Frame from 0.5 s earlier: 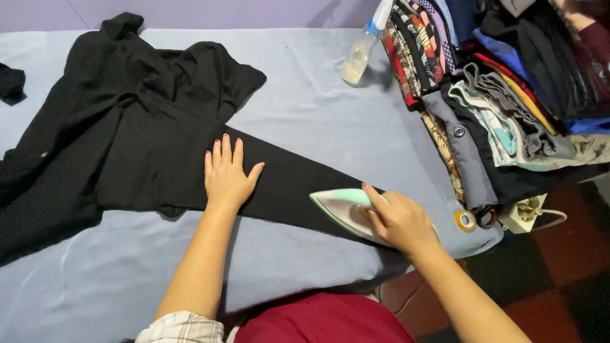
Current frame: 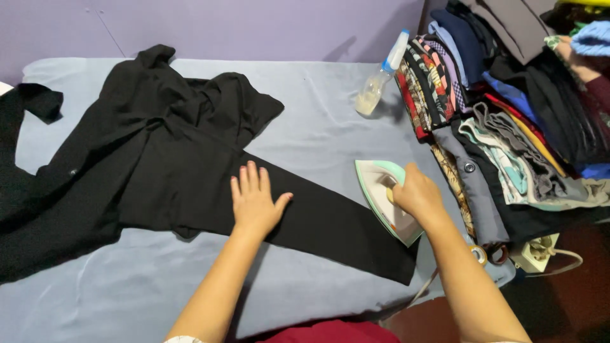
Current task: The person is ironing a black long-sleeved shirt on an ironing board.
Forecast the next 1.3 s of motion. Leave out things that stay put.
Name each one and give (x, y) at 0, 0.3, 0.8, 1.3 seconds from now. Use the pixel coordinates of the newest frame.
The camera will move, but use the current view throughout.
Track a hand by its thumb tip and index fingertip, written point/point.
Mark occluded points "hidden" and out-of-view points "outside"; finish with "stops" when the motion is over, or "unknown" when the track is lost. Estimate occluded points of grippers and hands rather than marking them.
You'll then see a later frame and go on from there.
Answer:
white and mint green iron: (389, 198) (357, 96) (349, 52) (343, 62)
left hand: (291, 195)/(264, 166) (314, 206)/(291, 174) (315, 203)/(289, 172) (40, 205)/(9, 194)
right hand: (396, 181)/(405, 169) (372, 105)/(381, 92) (355, 69)/(374, 63) (298, 129)/(302, 116)

